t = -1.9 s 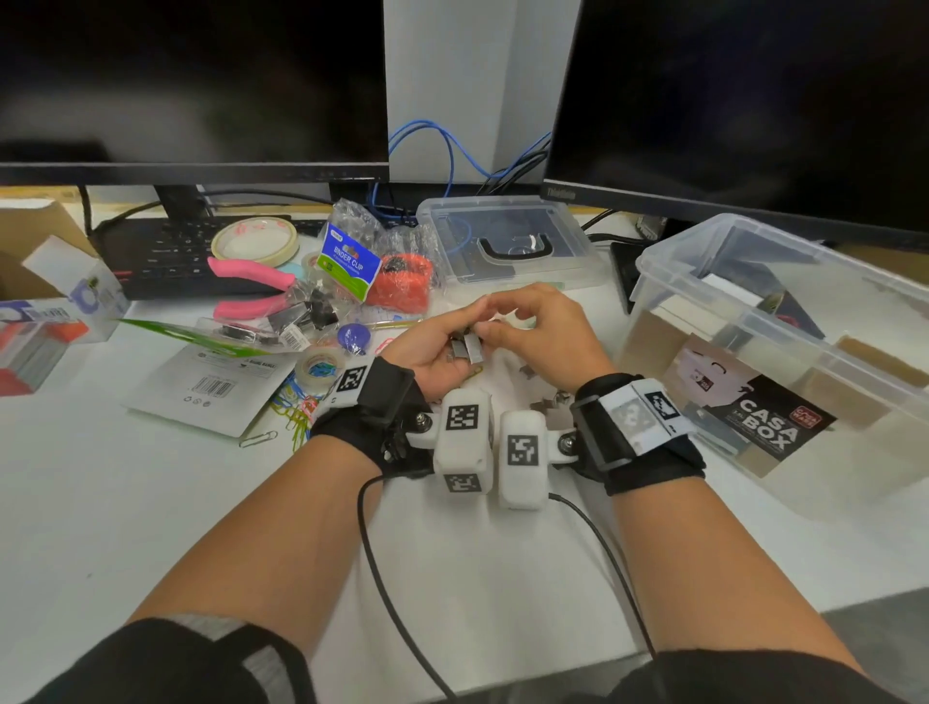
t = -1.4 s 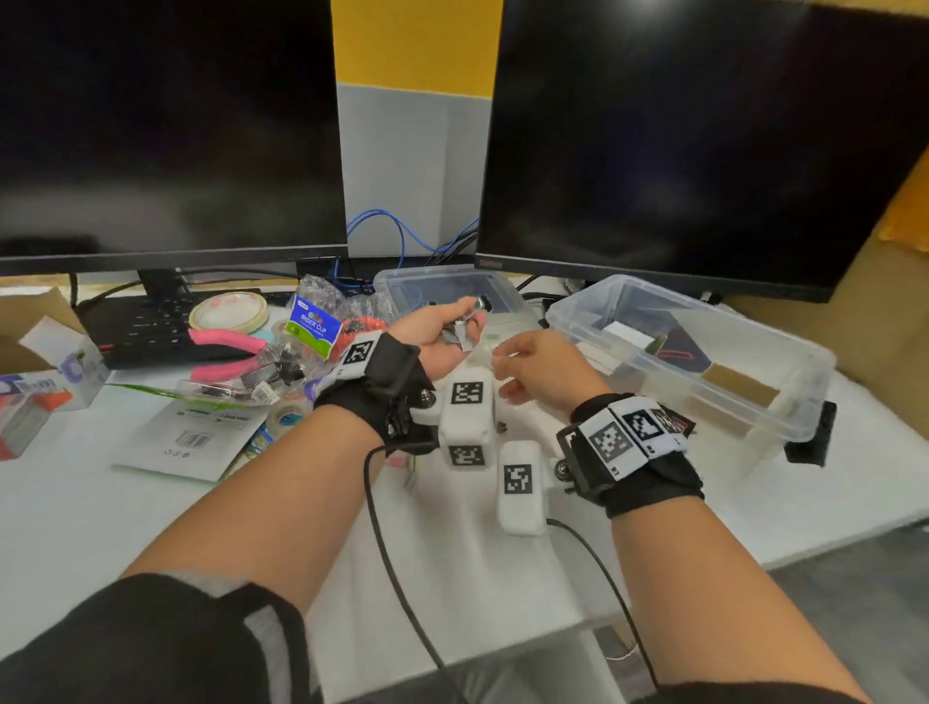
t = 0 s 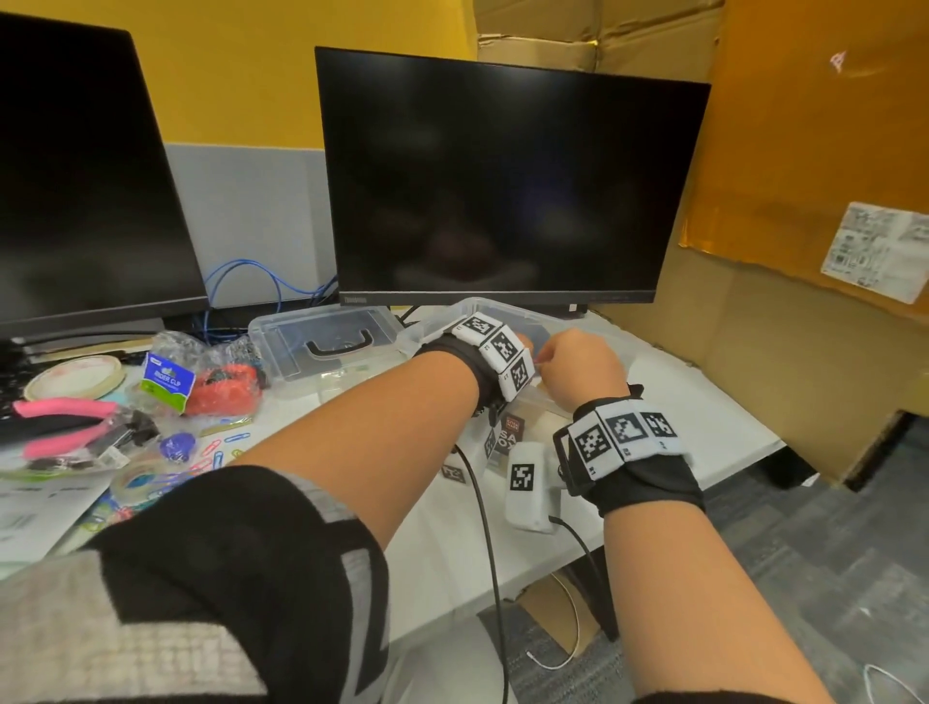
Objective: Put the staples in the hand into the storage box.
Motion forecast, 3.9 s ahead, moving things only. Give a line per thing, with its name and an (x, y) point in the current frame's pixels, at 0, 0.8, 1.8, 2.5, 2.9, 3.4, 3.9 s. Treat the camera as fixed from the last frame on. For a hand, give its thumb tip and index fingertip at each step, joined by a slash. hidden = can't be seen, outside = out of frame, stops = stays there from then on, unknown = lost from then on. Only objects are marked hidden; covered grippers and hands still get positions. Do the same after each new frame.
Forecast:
left hand: (515, 382)/(505, 378) (331, 385)/(342, 375) (278, 398)/(310, 428) (231, 373)/(275, 447) (229, 378)/(249, 433) (254, 393)/(265, 458) (289, 418)/(263, 448)
right hand: (547, 354)/(542, 356) (389, 359)/(383, 362) (275, 423)/(279, 425) (277, 440)/(289, 433) (278, 472)/(278, 460) (309, 457)/(313, 450) (329, 442)/(326, 434)

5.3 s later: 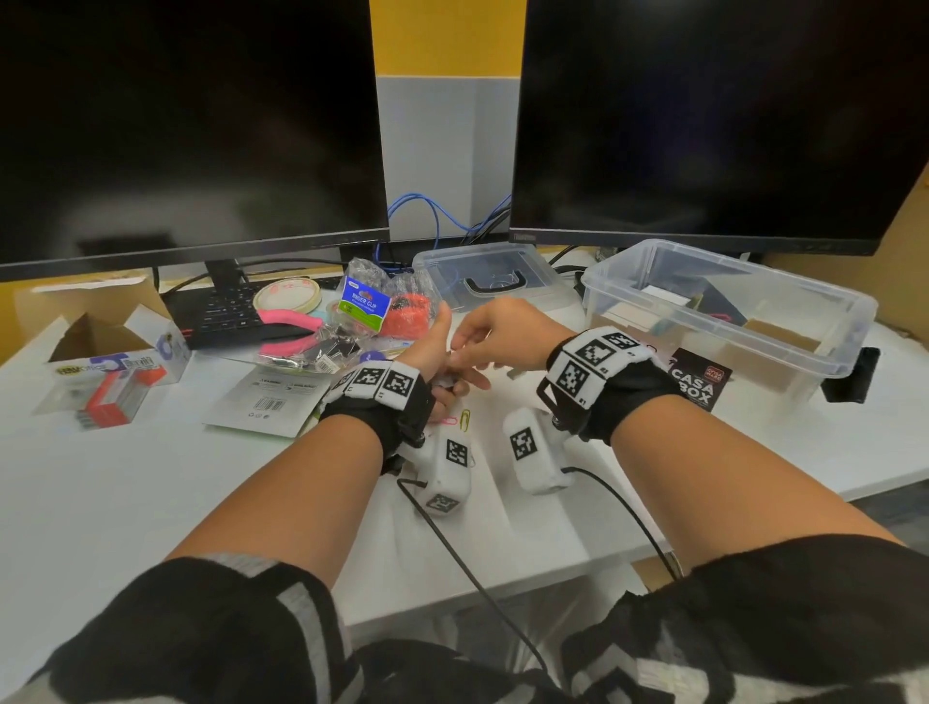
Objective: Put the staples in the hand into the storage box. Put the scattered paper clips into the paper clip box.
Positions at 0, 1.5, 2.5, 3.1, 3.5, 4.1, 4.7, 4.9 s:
binder clip bag with blue-green label: (363, 303) (363, 303) (363, 303) (363, 303) (363, 303) (363, 303) (312, 312) (337, 313)
left hand: (449, 300)/(485, 384) (635, 255)/(613, 278) (677, 341)/(670, 333) (715, 310)/(701, 316) (614, 287)/(600, 267) (299, 363)/(313, 336) (275, 377)/(284, 355) (314, 397)/(329, 364)
right hand: (449, 354)/(457, 347) (671, 250)/(672, 255) (737, 324)/(739, 330) (753, 322)/(744, 324) (679, 249)/(666, 257) (392, 331)/(392, 332) (341, 351)/(317, 335) (368, 333)/(344, 333)

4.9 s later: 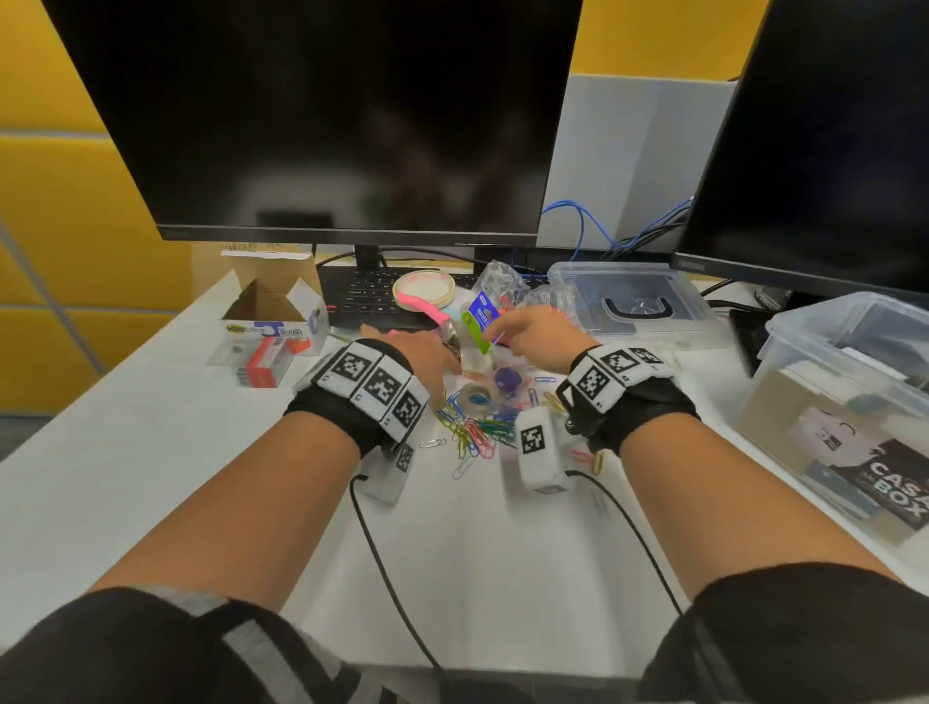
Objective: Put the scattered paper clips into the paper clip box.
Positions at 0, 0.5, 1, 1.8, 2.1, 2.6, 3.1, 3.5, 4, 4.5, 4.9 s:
small clear hinged paper clip box: hidden hidden hidden (510, 322) (472, 370) (443, 343) (457, 345) (451, 340) (439, 334) stops
blue paper clip: hidden hidden hidden hidden hidden (493, 392) (485, 330) (456, 359) (447, 350) stops
left hand: (442, 399)/(458, 367) (436, 397)/(452, 377) (447, 387)/(470, 366) (499, 297)/(497, 262) (464, 372)/(480, 331) (442, 325)/(427, 301) (435, 344)/(443, 317) (427, 337)/(445, 315) (416, 330)/(427, 310) stops
right hand: (508, 345)/(481, 339) (641, 378)/(643, 374) (627, 395)/(616, 379) (534, 303)/(498, 286) (522, 335)/(493, 323) (488, 412)/(493, 402) (488, 337)/(490, 339) (479, 323)/(471, 327) (455, 394)/(467, 373) (491, 335)/(504, 326) (572, 358)/(584, 345)

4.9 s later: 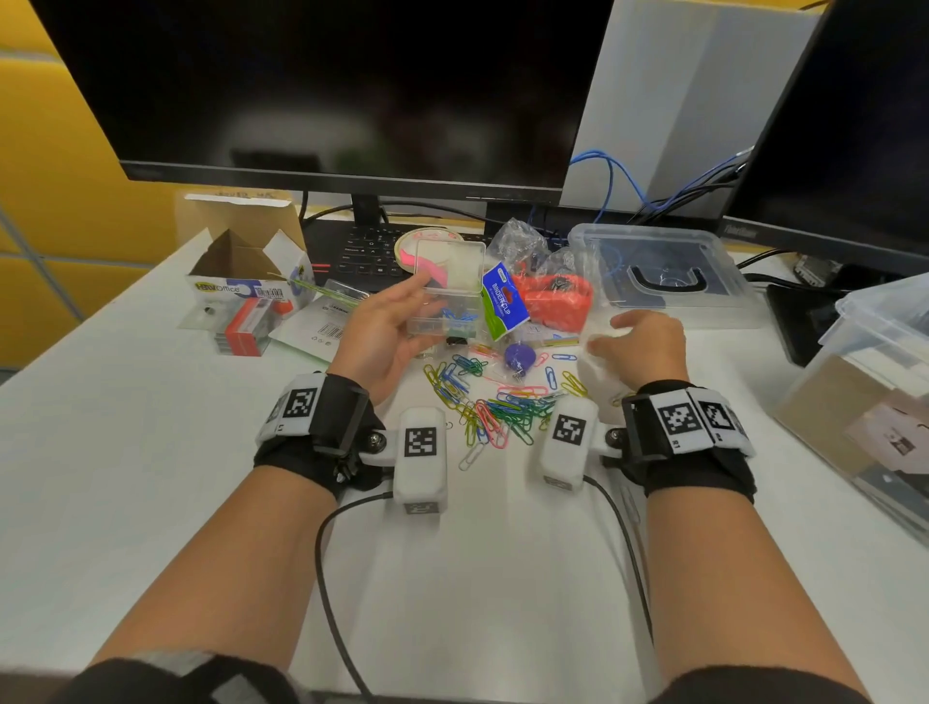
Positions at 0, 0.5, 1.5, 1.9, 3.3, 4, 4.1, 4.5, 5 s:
small clear hinged paper clip box: (447, 300) (446, 298) (464, 311) (470, 316) (451, 303) (454, 311) (454, 307) (469, 320) (452, 309)
blue paper clip: (459, 315) (457, 314) (473, 331) (477, 338) hidden hidden hidden hidden hidden
pink paper clip: hidden hidden hidden hidden hidden (475, 370) (480, 366) (488, 330) hidden
left hand: (421, 293)/(432, 273) (419, 293)/(430, 273) (435, 304)/(451, 282) (441, 309)/(459, 287) (425, 305)/(431, 279) (431, 312)/(439, 284) (432, 315)/(437, 280) (453, 325)/(462, 288) (422, 314)/(438, 279)
right hand: (596, 333)/(609, 319) (592, 312)/(587, 311) (532, 369)/(532, 346) (535, 333)/(528, 319) (509, 353)/(475, 352) (485, 370)/(483, 377) (490, 363)/(489, 368) (501, 319)/(499, 322) (501, 336)/(502, 347)

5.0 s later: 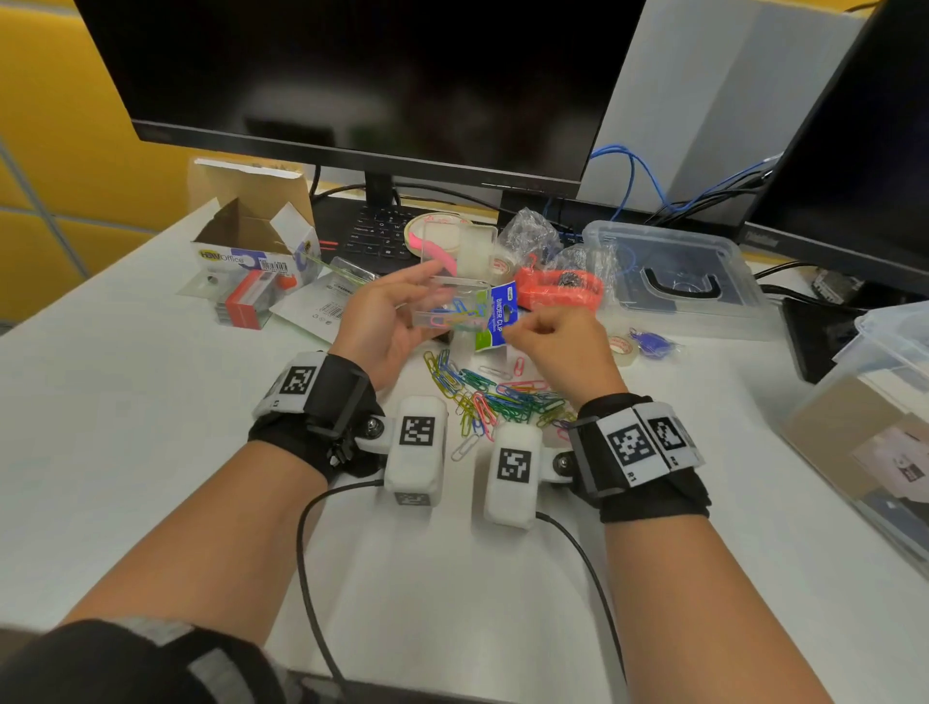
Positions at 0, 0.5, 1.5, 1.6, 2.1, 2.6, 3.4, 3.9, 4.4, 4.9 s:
small clear hinged paper clip box: (457, 296) (456, 298) (458, 296) (453, 294) (454, 296) (454, 296) (478, 320) (454, 288) (454, 290) (468, 309)
green paper clips: hidden (477, 362) (469, 311) (464, 308) (464, 311) (464, 311) hidden hidden hidden hidden
left hand: (426, 299)/(445, 265) (428, 304)/(445, 267) (432, 305)/(452, 267) (428, 303)/(444, 266) (430, 305)/(446, 268) (429, 305)/(445, 268) (454, 319)/(476, 288) (427, 289)/(443, 259) (427, 289)/(442, 262) (436, 306)/(461, 276)
right hand: (505, 328)/(506, 339) (483, 362)/(484, 365) (521, 298)/(514, 300) (504, 337)/(509, 347) (480, 373)/(491, 379) (468, 383)/(483, 385) (505, 294)/(497, 287) (447, 363)/(468, 347) (479, 356)/(480, 364) (503, 304)/(497, 310)

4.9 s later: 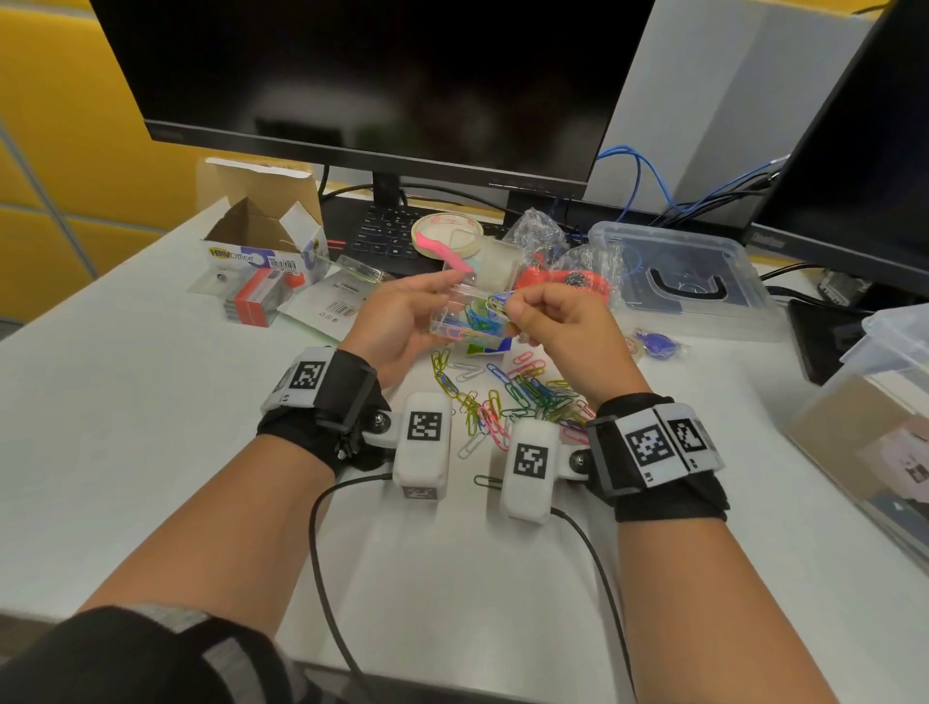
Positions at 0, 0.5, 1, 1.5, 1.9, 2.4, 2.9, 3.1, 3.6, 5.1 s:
small clear hinged paper clip box: (475, 308) (460, 290) (458, 288) (465, 301) (485, 338) (454, 290) (457, 295) (456, 296) (457, 297) (454, 306)
linked yellow paper clips: (446, 377) (446, 377) (446, 372) (478, 347) (476, 346) (460, 305) hidden hidden hidden hidden
left hand: (443, 305)/(468, 275) (436, 287)/(455, 269) (435, 285)/(448, 265) (439, 293)/(456, 274) (465, 295)/(492, 303) (440, 285)/(451, 268) (441, 287)/(452, 269) (439, 286)/(452, 271) (438, 288)/(452, 272) (430, 267)/(456, 282)
right hand: (510, 303)/(503, 309) (496, 325)/(498, 339) (454, 376)/(462, 378) (498, 321)/(497, 334) (501, 298)/(486, 303) (479, 378)/(468, 351) (474, 378)/(462, 363) (472, 381)/(478, 379) (493, 377)/(503, 380) (481, 353)/(484, 362)

